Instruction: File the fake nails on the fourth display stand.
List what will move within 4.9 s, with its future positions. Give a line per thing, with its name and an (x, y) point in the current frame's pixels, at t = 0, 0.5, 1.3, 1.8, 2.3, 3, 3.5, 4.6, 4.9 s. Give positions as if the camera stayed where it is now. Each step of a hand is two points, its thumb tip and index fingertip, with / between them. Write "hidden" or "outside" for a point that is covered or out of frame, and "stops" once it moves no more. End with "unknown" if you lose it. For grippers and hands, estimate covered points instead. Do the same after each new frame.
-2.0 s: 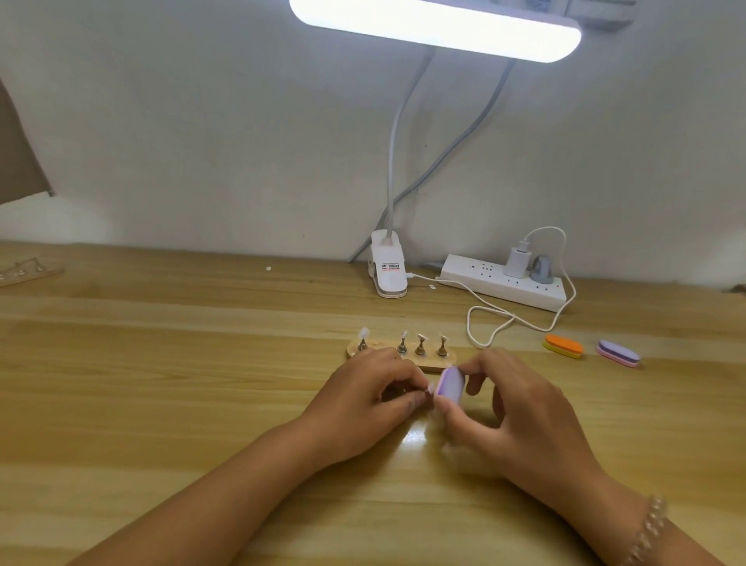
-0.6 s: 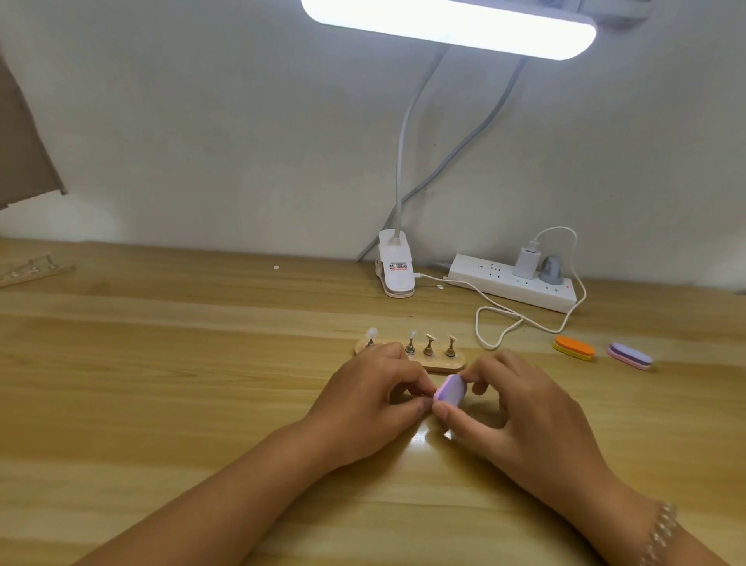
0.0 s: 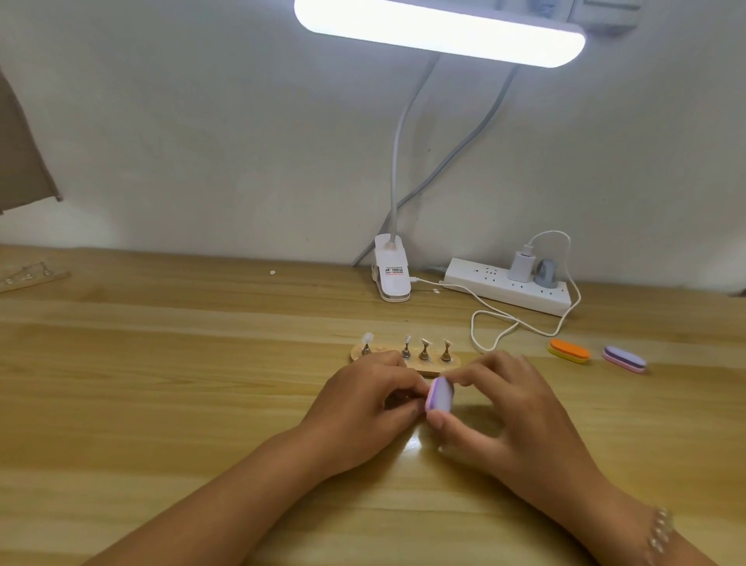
purple and pink nail buffer: (439, 396) (445, 384) (440, 390) (435, 406) (449, 386) (431, 410) (444, 388) (451, 381) (453, 379)
right hand: (430, 417)/(440, 391) (438, 407)/(449, 382) (431, 414)/(449, 392) (425, 430)/(442, 402) (435, 405)/(448, 383) (420, 435)/(435, 401) (431, 411)/(447, 383) (438, 409)/(457, 380) (439, 408)/(455, 378)

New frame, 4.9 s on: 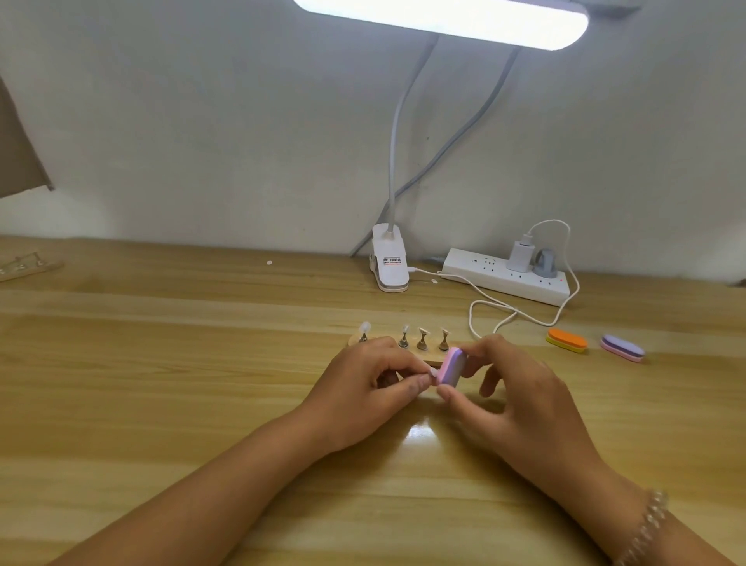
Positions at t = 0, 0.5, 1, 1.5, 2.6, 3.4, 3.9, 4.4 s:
purple and pink nail buffer: (451, 368) (436, 388) (445, 375) (448, 369) (444, 377) (445, 383) (447, 374) (437, 391)
right hand: (437, 397)/(453, 367) (431, 420)/(434, 381) (439, 408)/(440, 366) (446, 398)/(438, 353) (440, 400)/(433, 362) (432, 410)/(433, 363) (439, 396)/(452, 372) (427, 416)/(443, 383)

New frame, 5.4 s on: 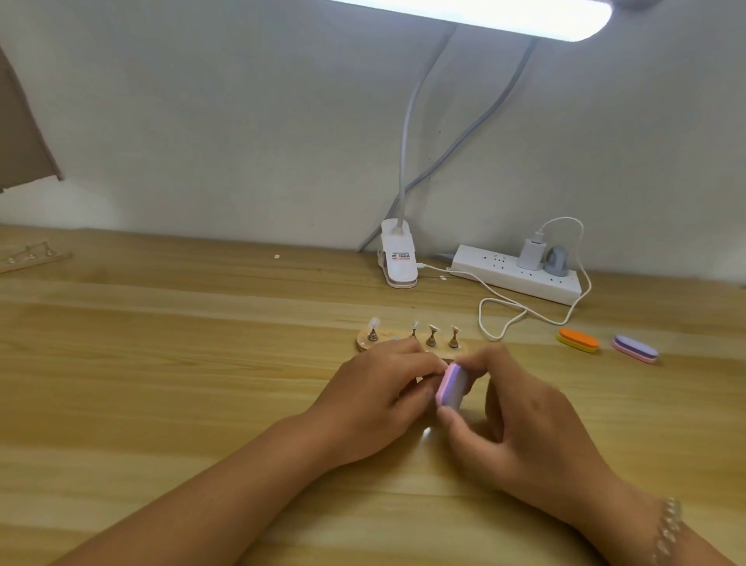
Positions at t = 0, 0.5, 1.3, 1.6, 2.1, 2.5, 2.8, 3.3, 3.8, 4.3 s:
purple and pink nail buffer: (451, 386) (465, 366) (445, 394) (446, 390) (463, 365) (462, 370) (467, 367) (454, 375) (461, 366) (460, 369)
left hand: (438, 381)/(454, 376) (441, 380)/(453, 381) (443, 387)/(447, 380) (442, 386)/(444, 381) (439, 372)/(447, 372) (439, 380)/(448, 376) (443, 380)/(449, 376) (440, 364)/(446, 365) (445, 371)/(448, 375) (440, 367)/(444, 382)
right hand: (442, 418)/(455, 379) (452, 390)/(467, 364) (433, 416)/(447, 384) (438, 411)/(447, 381) (453, 388)/(462, 360) (448, 393)/(462, 367) (450, 388)/(474, 367) (441, 396)/(453, 366) (452, 380)/(457, 357) (448, 392)/(463, 356)

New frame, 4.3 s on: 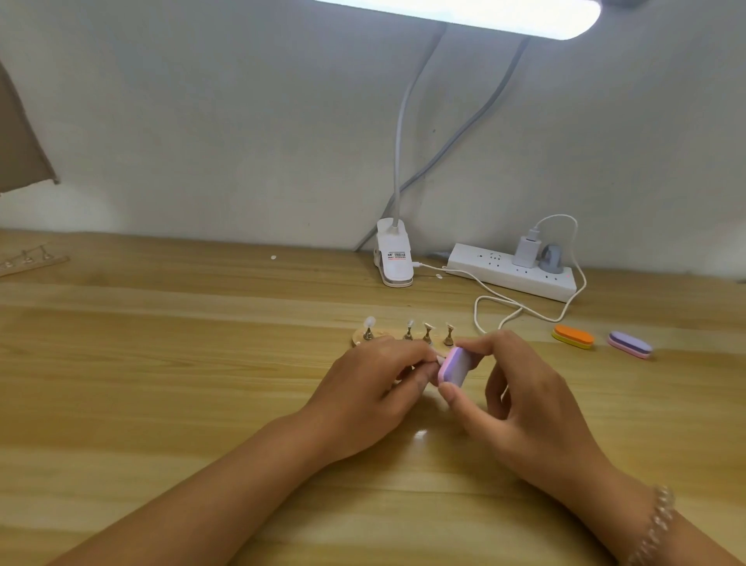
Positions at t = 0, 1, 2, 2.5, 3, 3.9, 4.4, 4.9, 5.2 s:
purple and pink nail buffer: (453, 366) (465, 356) (445, 378) (464, 357) (464, 352) (457, 367) (468, 351) (455, 368) (455, 368)
left hand: (434, 364)/(438, 379) (445, 375)/(447, 384) (434, 367)/(437, 373) (445, 375)/(444, 382) (449, 374)/(447, 377) (437, 361)/(440, 369) (447, 376)/(452, 383) (438, 367)/(439, 374) (438, 370)/(439, 374)
right hand: (442, 389)/(457, 353) (453, 376)/(465, 345) (435, 401)/(444, 361) (449, 372)/(462, 347) (447, 371)/(466, 344) (443, 383)/(461, 366) (453, 371)/(468, 347) (439, 389)/(454, 358) (439, 389)/(455, 358)

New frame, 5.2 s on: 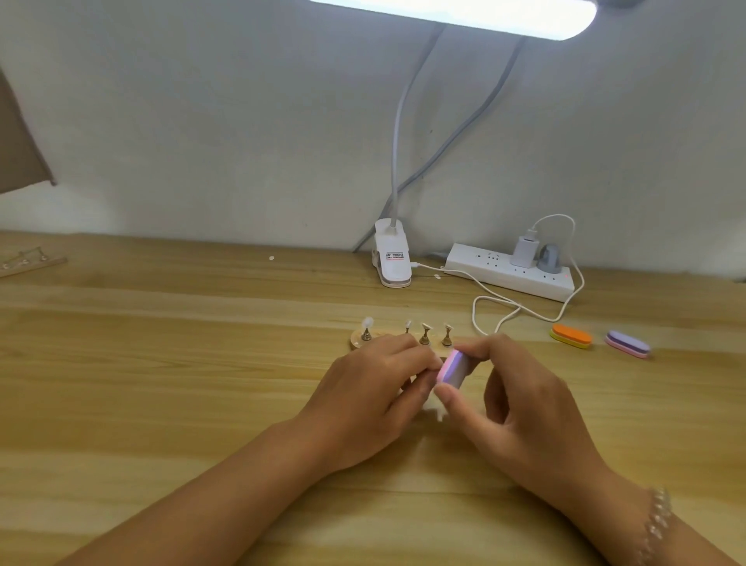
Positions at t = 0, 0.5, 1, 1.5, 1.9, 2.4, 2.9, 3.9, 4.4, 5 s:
purple and pink nail buffer: (452, 369) (451, 366) (448, 373) (459, 359) (454, 366) (452, 364) (441, 379) (443, 374) (461, 356) (462, 352)
small metal stand with fake nail: (436, 363) (431, 364) (430, 365) (430, 365) (427, 368) (430, 360) (423, 369) (424, 368) (434, 366) (393, 314)
left hand: (436, 370)/(437, 374) (434, 369)/(441, 368) (430, 367)/(439, 363) (435, 371)/(447, 364) (434, 371)/(440, 369) (436, 365)/(438, 361) (436, 376)/(442, 367) (434, 371)/(443, 364) (437, 367)/(444, 366) (398, 316)/(403, 310)
right hand: (436, 390)/(453, 358) (431, 386)/(452, 357) (427, 396)/(451, 368) (445, 372)/(461, 355) (436, 389)/(453, 359) (435, 381)/(455, 357) (433, 397)/(440, 360) (435, 393)/(441, 357) (443, 375)/(460, 343) (451, 374)/(460, 339)

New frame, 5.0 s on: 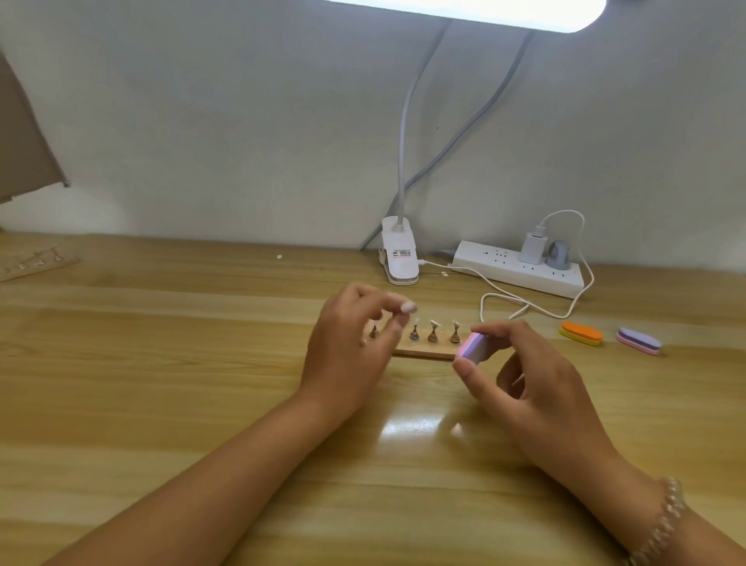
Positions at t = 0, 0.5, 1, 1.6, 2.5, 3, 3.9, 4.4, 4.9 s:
purple and pink nail buffer: (471, 349) (462, 360) (458, 369) (463, 353) (478, 344) (472, 357) (457, 374) (453, 377) (455, 360)
small metal stand with fake nail: (402, 310) (398, 326) stops
small metal stand with wide fake nail: (374, 331) (374, 331) (373, 327) (445, 358) (424, 329) (378, 328) hidden hidden (365, 331)
small metal stand with narrow fake nail: (415, 330) (415, 330) (415, 330) (415, 330) (415, 330) (415, 330) (415, 330) (425, 348) (434, 365)
left hand: (406, 313)/(411, 307) (405, 326)/(403, 326) (382, 333)/(379, 331) (442, 365)/(444, 366) (426, 328)/(426, 334) (386, 330)/(381, 328) (411, 337)/(410, 307) (416, 340)/(417, 338) (438, 372)/(452, 373)
right hand: (460, 370)/(468, 335) (451, 375)/(456, 348) (449, 384)/(449, 356) (452, 375)/(467, 344) (471, 362)/(477, 341) (461, 366)/(472, 349) (446, 392)/(455, 364) (442, 390)/(453, 367) (442, 378)/(456, 349)

